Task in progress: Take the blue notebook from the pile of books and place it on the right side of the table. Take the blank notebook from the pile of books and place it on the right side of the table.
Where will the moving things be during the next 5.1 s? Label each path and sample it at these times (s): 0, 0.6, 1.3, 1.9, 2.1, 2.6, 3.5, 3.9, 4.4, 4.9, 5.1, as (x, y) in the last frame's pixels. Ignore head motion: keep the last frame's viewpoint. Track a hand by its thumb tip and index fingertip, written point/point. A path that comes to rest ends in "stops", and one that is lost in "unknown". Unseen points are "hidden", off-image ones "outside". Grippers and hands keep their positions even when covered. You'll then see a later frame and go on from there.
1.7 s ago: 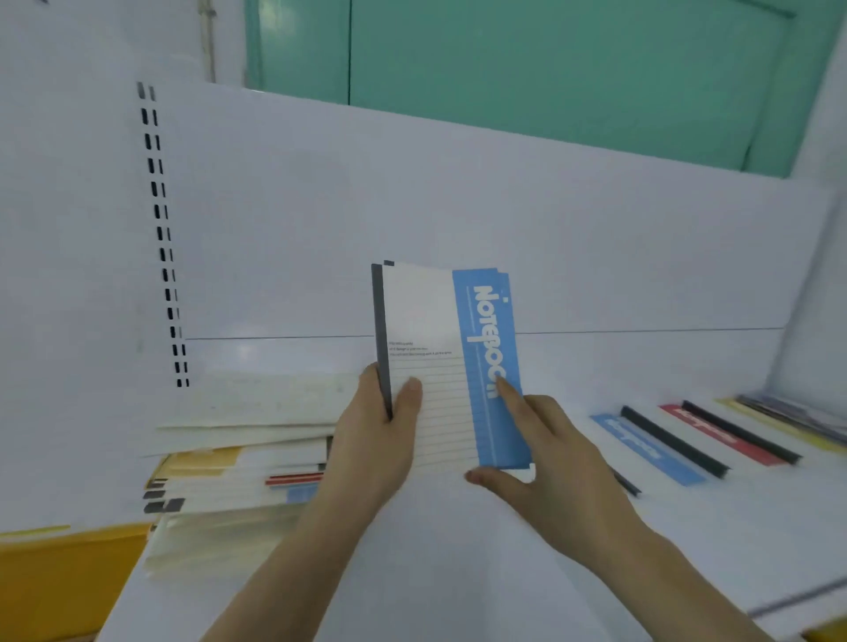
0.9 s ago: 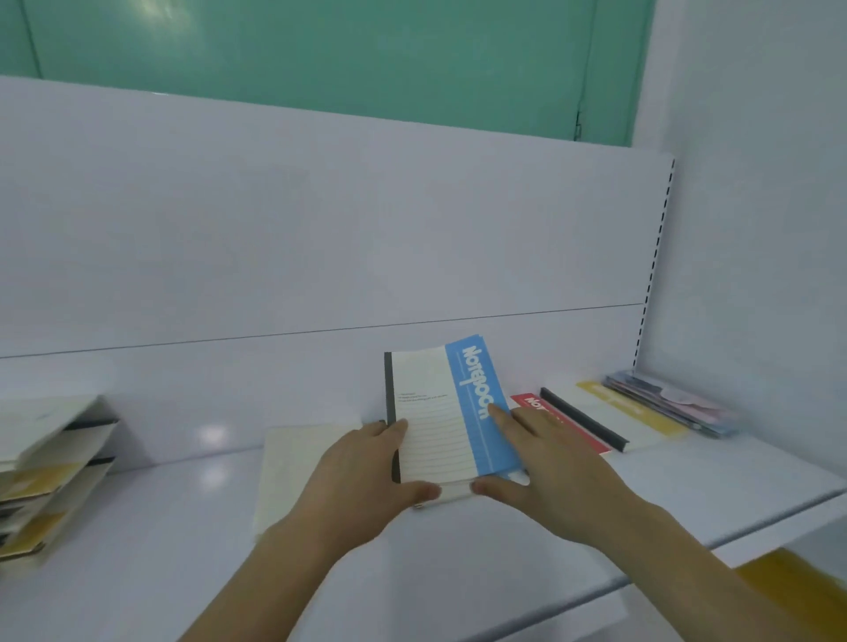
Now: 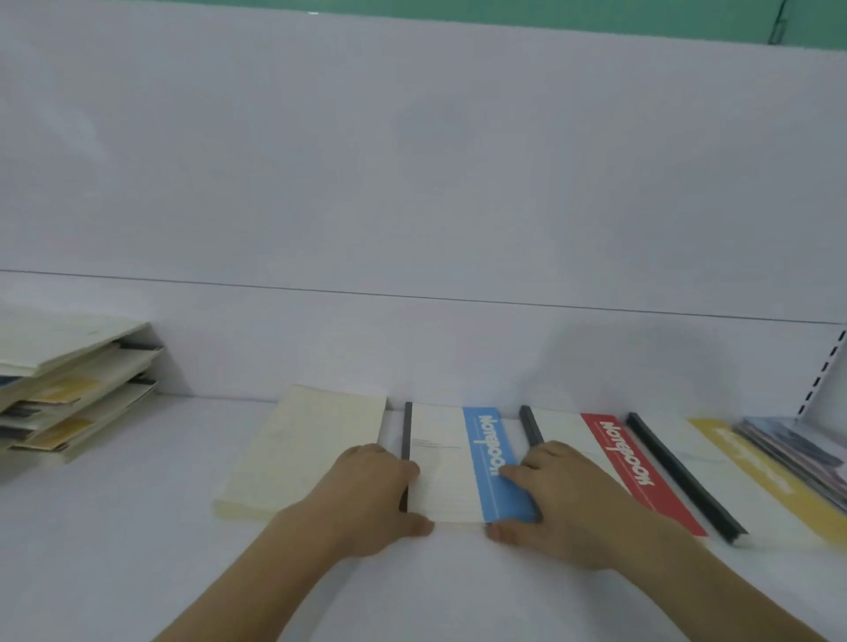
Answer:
blue and white notebooks: (461, 463) (459, 464) (472, 447) stops
cream speckled notebooks: (60, 336) (60, 336) (60, 336) (60, 336) (60, 336) (38, 324) outside outside outside (119, 343) (206, 373)
left hand: (431, 518)/(395, 495) (426, 517)/(403, 481) (268, 457)/(255, 415) outside outside outside outside outside outside outside/(26, 315) (123, 357)/(145, 339)
right hand: (486, 525)/(496, 464) (497, 524)/(509, 490) (322, 493)/(352, 414) outside outside/(15, 328) outside (2, 336)/(20, 337) outside outside outside/(114, 350) (118, 465)/(222, 371)

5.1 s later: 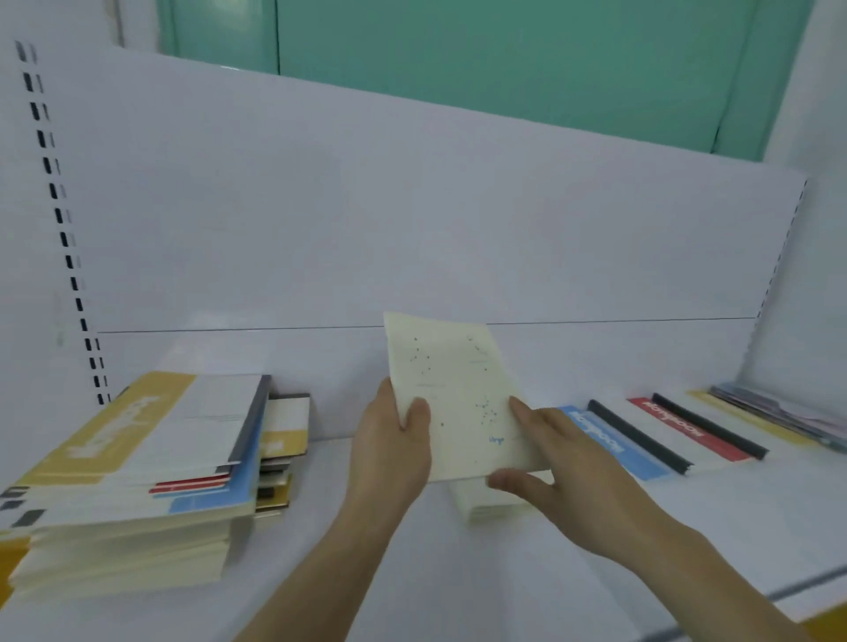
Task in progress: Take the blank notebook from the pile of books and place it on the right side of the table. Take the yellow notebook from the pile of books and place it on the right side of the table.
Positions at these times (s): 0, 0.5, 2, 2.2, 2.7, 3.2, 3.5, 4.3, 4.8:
cream speckled notebooks: (457, 400) (494, 441) (503, 449) (491, 453) stops
yellow and white notebook: (152, 424) (152, 424) (152, 424) (152, 424) (152, 424) (264, 380) (237, 327) (117, 420) (51, 409)
yellow and white notebook: hidden hidden hidden hidden hidden (83, 413) (83, 413) (201, 414) (250, 414)
left hand: (413, 394)/(418, 377) (471, 433)/(447, 440) (512, 499)/(457, 443) (451, 435)/(409, 408) (209, 442)/(136, 418) (139, 459)/(141, 425) (100, 360)/(122, 361) (66, 342)/(7, 349) outside
right hand: (488, 475)/(508, 392) (534, 483)/(529, 430) (532, 477)/(521, 429) (483, 454)/(470, 410) (255, 421)/(284, 419) (287, 383)/(284, 391) (253, 355)/(239, 370) (217, 287)/(196, 326) (279, 392)/(295, 405)

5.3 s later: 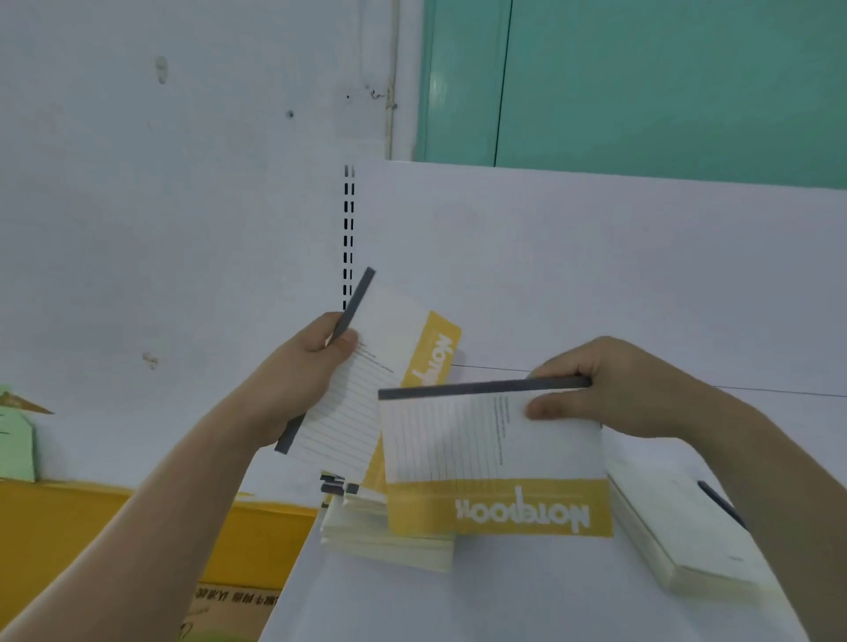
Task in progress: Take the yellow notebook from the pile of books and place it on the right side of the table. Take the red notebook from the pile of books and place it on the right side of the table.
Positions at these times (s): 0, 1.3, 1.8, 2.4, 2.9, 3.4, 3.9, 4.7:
yellow and white notebook: (371, 371) outside outside outside outside outside outside hidden
yellow and white notebook: (496, 458) outside outside outside outside outside stops
left hand: (354, 325)/(370, 336) outside outside outside outside outside outside (811, 559)/(733, 509)
right hand: (523, 408)/(521, 402) outside outside outside outside outside outside outside/(770, 498)

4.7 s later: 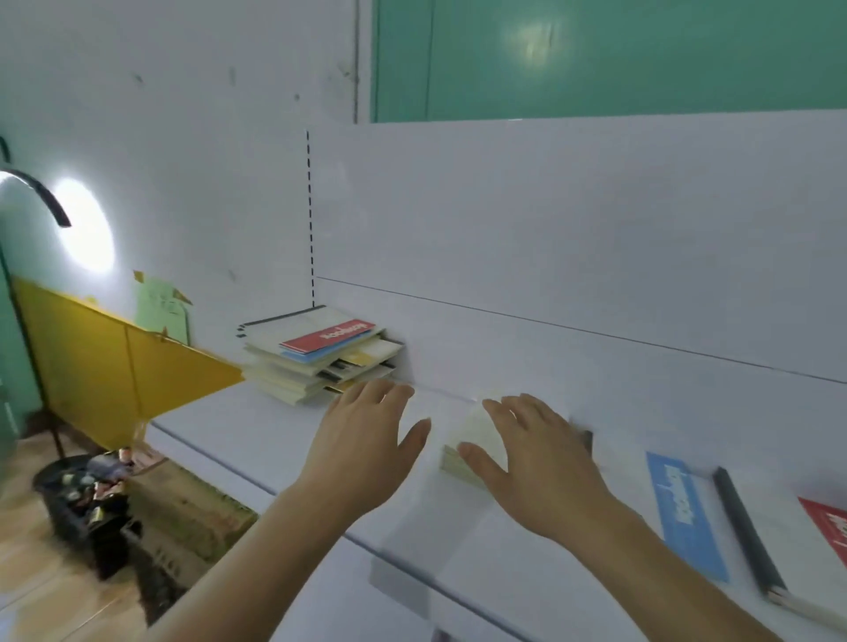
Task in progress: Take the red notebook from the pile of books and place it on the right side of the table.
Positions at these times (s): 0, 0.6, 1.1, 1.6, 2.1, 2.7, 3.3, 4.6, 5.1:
red and white notebook: (307, 331) (307, 331) (305, 322) (262, 266) (246, 277) (235, 252) (347, 317) (841, 538) outside
red and white notebook: hidden hidden (186, 281) (186, 281) (269, 314) (227, 257) (299, 297) (846, 534) outside
left hand: (429, 411)/(415, 379) (299, 336)/(285, 307) (290, 344)/(304, 335) (265, 276)/(274, 265) (243, 282)/(245, 265) (259, 273)/(263, 262) (351, 338)/(355, 295) (822, 612)/(768, 535) (813, 603)/(748, 546)
right hand: (466, 440)/(485, 393) (318, 338)/(343, 334) (335, 328)/(340, 342) (307, 271)/(307, 287) (322, 333)/(336, 358) (321, 289)/(327, 306) (383, 360)/(402, 329) outside outside

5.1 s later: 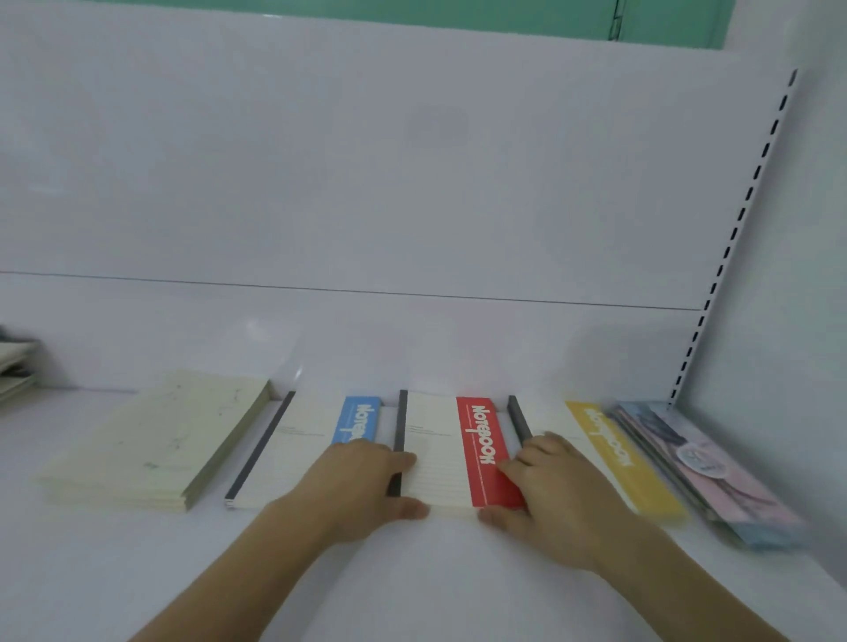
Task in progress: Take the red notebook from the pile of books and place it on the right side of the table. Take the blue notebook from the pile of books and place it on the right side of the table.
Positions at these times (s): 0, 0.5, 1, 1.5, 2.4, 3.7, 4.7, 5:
red and white notebook: (453, 450) (456, 451) (456, 452) (485, 428) hidden hidden hidden hidden
red and white notebook: (453, 450) (454, 451) (453, 451) (490, 437) stops
left hand: (429, 503)/(403, 466) (428, 505)/(420, 441) (427, 504)/(417, 439) (322, 439)/(300, 386) outside outside outside outside
right hand: (479, 508)/(501, 479) (484, 512)/(504, 484) (483, 511)/(502, 476) (363, 449)/(389, 384) outside outside outside outside

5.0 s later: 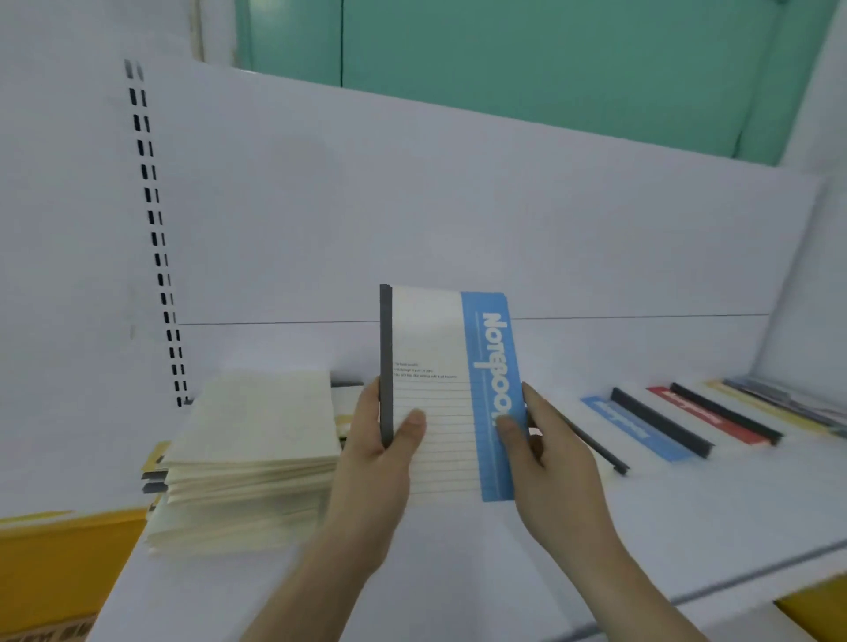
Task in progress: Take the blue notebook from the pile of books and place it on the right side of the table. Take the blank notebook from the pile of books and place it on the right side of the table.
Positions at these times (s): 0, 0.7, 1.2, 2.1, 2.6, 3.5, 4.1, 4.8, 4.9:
blue and white notebooks: (450, 390) (672, 435) (624, 426) (607, 435) (602, 428) stops
blank cream notebook: (258, 417) (258, 417) (258, 417) (258, 417) (258, 417) (258, 417) (276, 411) (308, 373) (300, 380)
left hand: (417, 411)/(413, 374) (666, 438)/(660, 420) (679, 478)/(606, 408) (649, 468)/(615, 455) (654, 442)/(609, 413) (364, 519)/(318, 474) (335, 457)/(285, 444) (235, 384)/(230, 366) (229, 402)/(240, 378)
right hand: (505, 413)/(501, 381) (767, 494)/(745, 423) (694, 456)/(676, 408) (681, 461)/(647, 432) (693, 434)/(647, 407) (450, 498)/(430, 455) (341, 402)/(382, 437) (349, 377)/(352, 380) (343, 376)/(341, 383)

